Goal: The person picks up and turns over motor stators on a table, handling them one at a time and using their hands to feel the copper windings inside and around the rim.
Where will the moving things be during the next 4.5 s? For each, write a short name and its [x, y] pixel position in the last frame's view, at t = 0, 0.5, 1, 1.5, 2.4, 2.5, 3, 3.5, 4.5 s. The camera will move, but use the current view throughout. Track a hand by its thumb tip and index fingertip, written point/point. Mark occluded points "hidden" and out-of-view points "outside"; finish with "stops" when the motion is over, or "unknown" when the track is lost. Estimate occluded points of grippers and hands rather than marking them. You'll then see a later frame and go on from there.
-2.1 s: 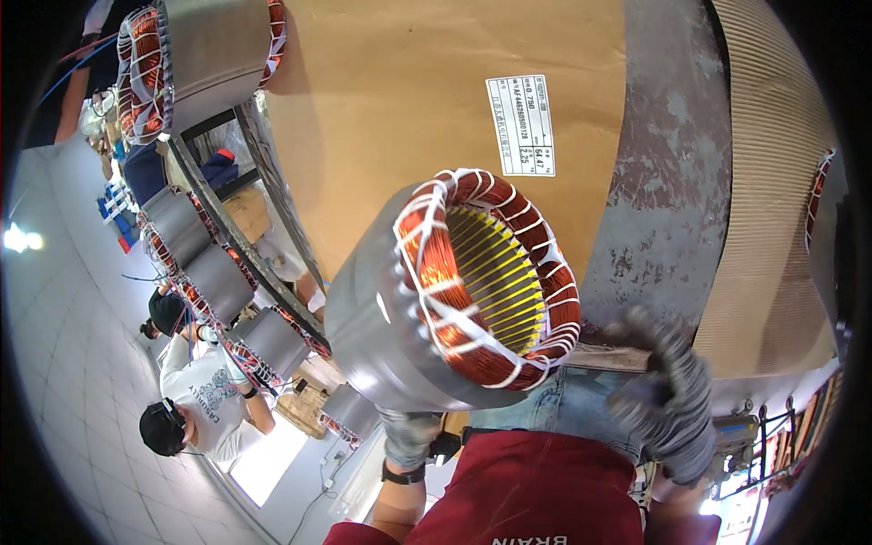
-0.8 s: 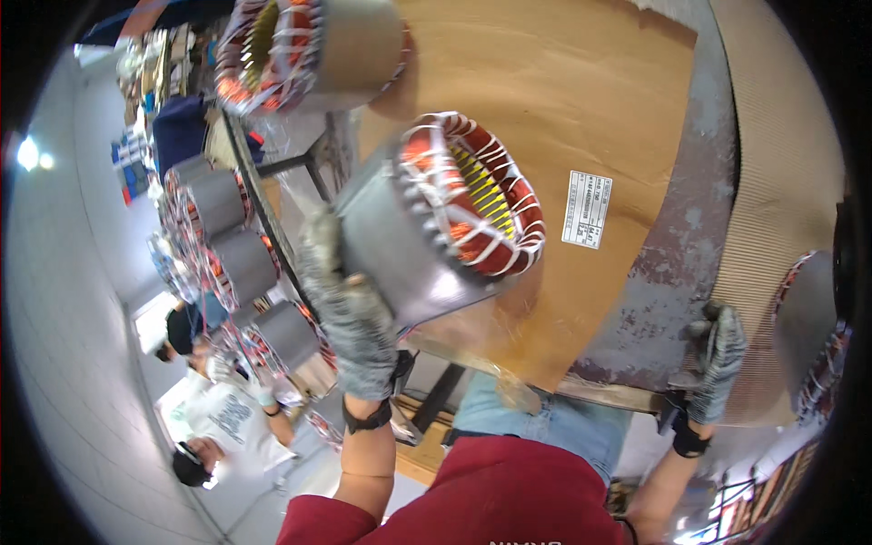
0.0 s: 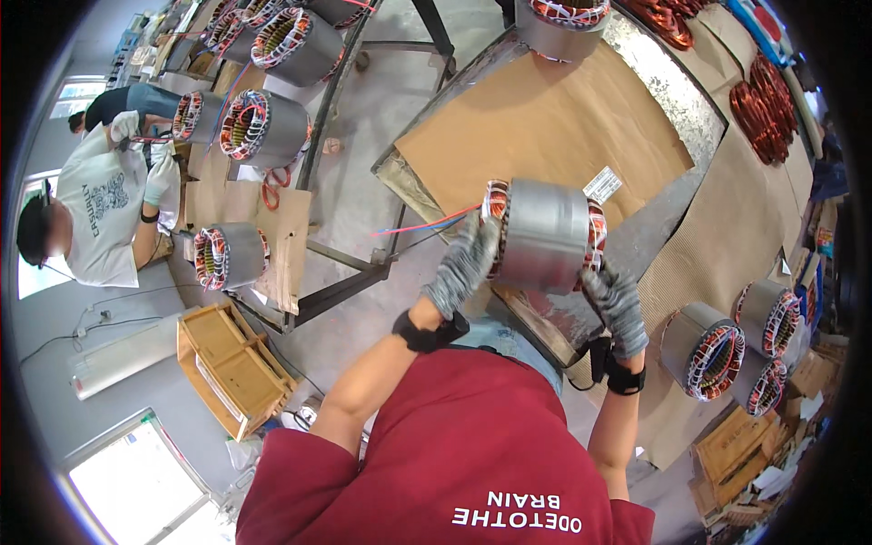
steel motor stator with copper windings: [542, 236] [569, 254] [543, 235] [500, 186] [536, 183] [551, 195] [563, 255] [629, 432] [663, 429]
left hand: [502, 228]/[502, 215] [577, 257]/[580, 217] [505, 230]/[512, 219] [457, 138]/[472, 149] [480, 169]/[493, 161] [514, 183]/[518, 175] [484, 221]/[487, 212] [554, 372]/[552, 353] [641, 467]/[665, 432]
right hand: [585, 274]/[583, 264] [564, 323]/[564, 336] [547, 296]/[557, 294] [467, 239]/[500, 210] [537, 246]/[551, 218] [567, 255]/[576, 237] [567, 281]/[553, 269] [602, 419]/[606, 406] [663, 473]/[680, 458]

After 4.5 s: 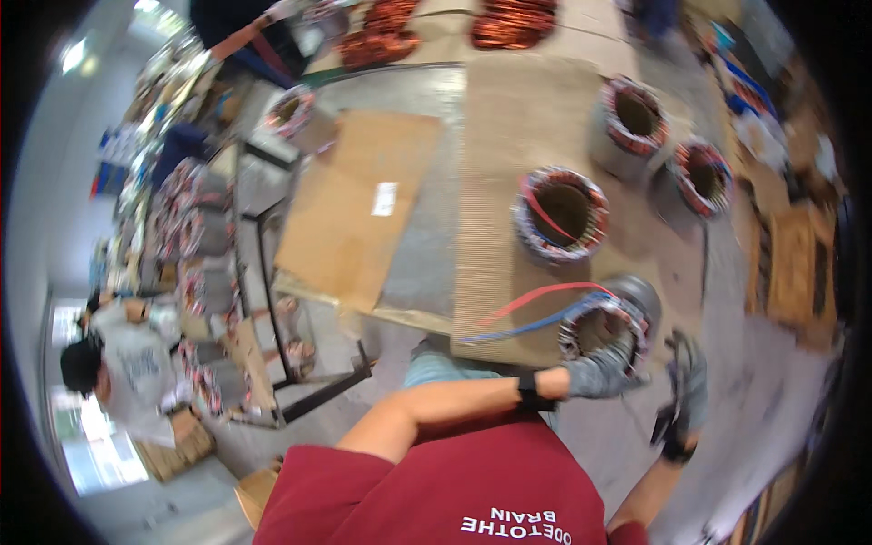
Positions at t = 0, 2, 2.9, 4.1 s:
steel motor stator with copper windings: [609, 324] [646, 300] [645, 312] [645, 312]
steel motor stator with copper windings: [302, 120] [302, 120] [302, 120] [337, 163]
left hand: [636, 379]/[633, 326] [654, 276]/[663, 280] [263, 155]/[253, 146] [309, 179]/[318, 177]
right hand: [671, 364]/[679, 334] [666, 397]/[670, 370] [324, 182]/[320, 164] [342, 170]/[352, 170]

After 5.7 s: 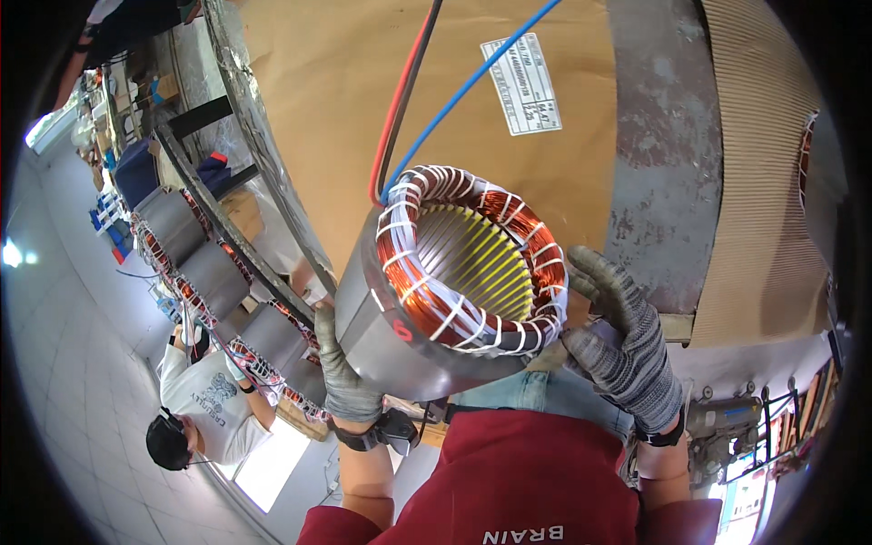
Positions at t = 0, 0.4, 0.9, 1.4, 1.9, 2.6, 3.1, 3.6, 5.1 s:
steel motor stator with copper windings: [447, 283] [406, 257] [398, 248] [445, 302] [415, 263] [403, 259] [432, 276] [413, 267] [412, 266]
small gray sheet with writing: [599, 337] [554, 325] [554, 358] [552, 387] [600, 315] hidden hidden hidden hidden
left hand: [314, 317]/[351, 281] [300, 291]/[340, 270] [431, 372]/[437, 356] [415, 425]/[419, 377] [304, 369]/[330, 318] [409, 377]/[402, 324] [427, 371]/[423, 316] [429, 373]/[427, 320] [400, 379]/[406, 328]
right hand: [566, 338]/[580, 256] [522, 350]/[538, 241] [470, 294]/[477, 238] [516, 444]/[531, 339] [567, 324]/[575, 255] [571, 267]/[527, 210] [577, 247]/[527, 185] [498, 192]/[508, 173] [550, 240]/[490, 197]

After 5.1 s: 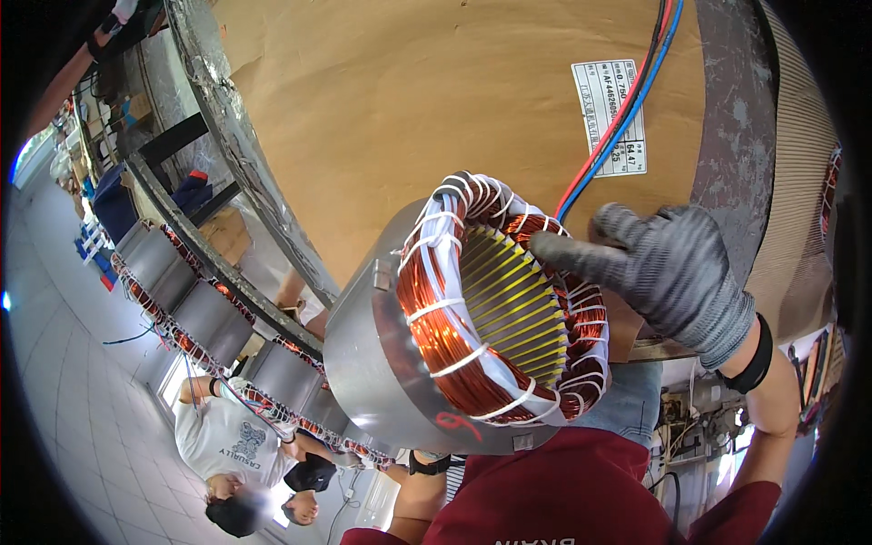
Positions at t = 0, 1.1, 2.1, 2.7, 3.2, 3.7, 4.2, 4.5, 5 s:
steel motor stator with copper windings: [463, 316] [469, 323] [471, 325] [459, 316] [452, 306] [446, 300] [445, 313] [446, 315] [417, 302]
left hand: [451, 427]/[444, 366] [468, 423]/[461, 363] [472, 418]/[467, 358] [433, 463]/[444, 396] [362, 450]/[370, 370] [367, 451]/[379, 369] [373, 442]/[378, 363] [362, 430]/[361, 355] [322, 422]/[318, 356]
right hand: [614, 279]/[556, 238] [536, 234]/[550, 199] [529, 235]/[545, 194] [629, 292]/[611, 263] [613, 351]/[588, 320] [618, 286]/[576, 246] [601, 354]/[571, 328] [598, 357]/[577, 323] [699, 265]/[710, 214]

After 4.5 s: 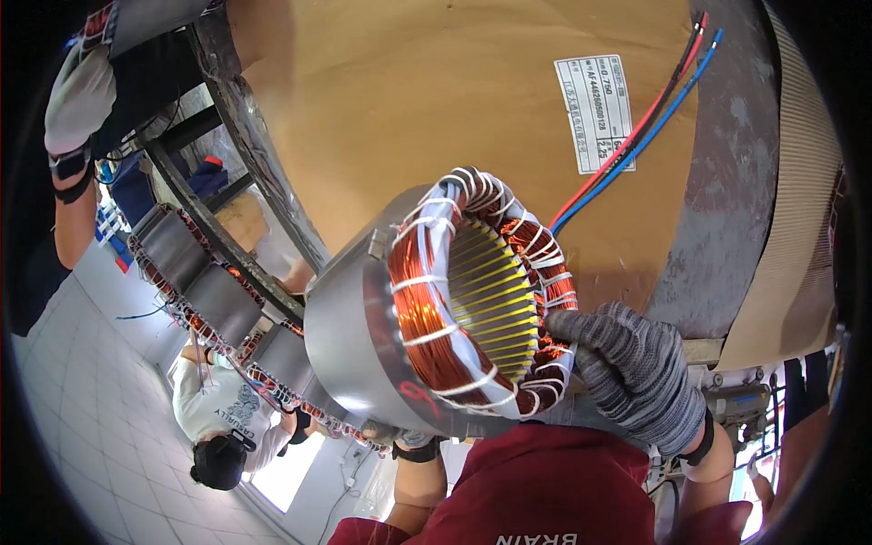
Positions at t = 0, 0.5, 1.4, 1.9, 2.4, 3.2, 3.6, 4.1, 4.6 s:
steel motor stator with copper windings: [439, 307] [416, 293] [414, 293] [409, 237] [443, 232] [466, 244] [464, 251] [461, 278] [477, 275]
small gray sheet with writing: hidden [689, 277] [695, 277] [706, 248] [729, 143] [775, 143] stops
left hand: [353, 412]/[359, 341] [316, 402]/[319, 341] [310, 398]/[312, 348] [304, 290]/[331, 252] [391, 260]/[397, 240] [227, 443]/[212, 408] [124, 521]/[103, 492] [361, 310]/[359, 286] [369, 295]/[335, 246]
right hand: [585, 358]/[564, 322] [696, 271]/[711, 219] [712, 246]/[708, 225] [719, 207]/[716, 206] [740, 116]/[729, 96] [523, 223]/[516, 206] [525, 236]/[516, 213] [527, 272]/[517, 235] [623, 211]/[607, 162]

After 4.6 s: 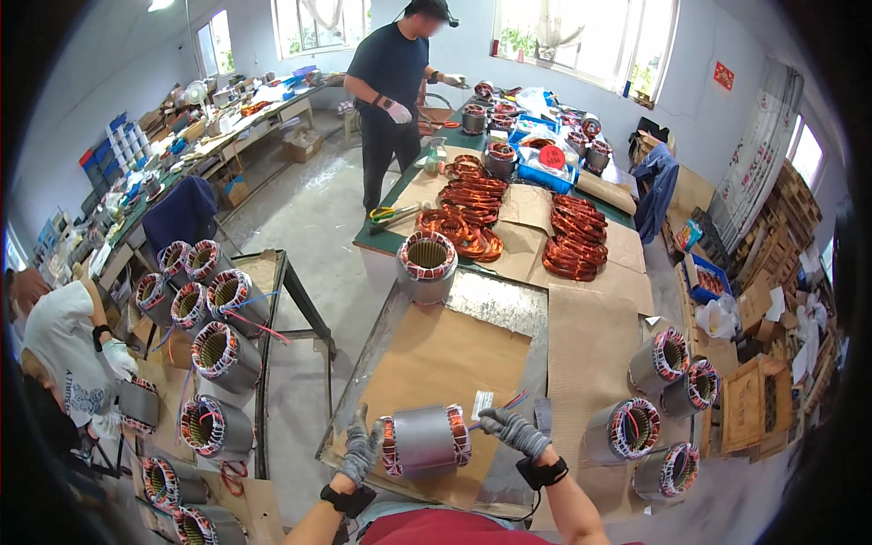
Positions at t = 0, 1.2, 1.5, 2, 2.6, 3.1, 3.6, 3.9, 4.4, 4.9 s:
steel motor stator with copper windings: [425, 440] [418, 444] [416, 458] [396, 471] [395, 475] [383, 474] [385, 468] [378, 461] [387, 447] [386, 441]
left hand: [383, 423]/[363, 405] [394, 466]/[393, 458] [385, 477]/[376, 464] [349, 464]/[348, 462] [335, 467]/[347, 452] [327, 446]/[319, 442] [342, 453]/[332, 426] [331, 414]/[326, 420] [345, 395]/[347, 406] [343, 396]/[348, 403]
right hand: [484, 424]/[480, 419] [446, 469]/[453, 448] [435, 475]/[446, 452] [492, 463]/[488, 453] [483, 470]/[481, 455] stops

